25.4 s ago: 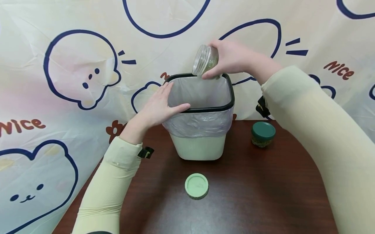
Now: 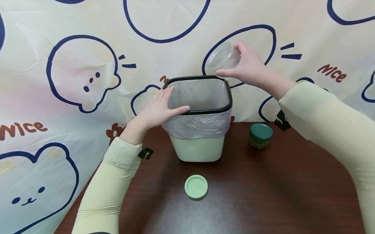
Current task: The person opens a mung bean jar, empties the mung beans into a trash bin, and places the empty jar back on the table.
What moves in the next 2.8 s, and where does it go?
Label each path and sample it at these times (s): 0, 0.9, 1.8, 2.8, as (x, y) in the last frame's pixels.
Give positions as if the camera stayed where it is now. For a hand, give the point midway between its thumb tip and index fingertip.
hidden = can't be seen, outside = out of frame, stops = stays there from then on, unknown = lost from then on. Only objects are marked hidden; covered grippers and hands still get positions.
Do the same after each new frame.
clear plastic mung bean jar: (224, 58) (256, 78) (284, 105) (297, 131)
right hand: (220, 58) (251, 75) (278, 102) (292, 129)

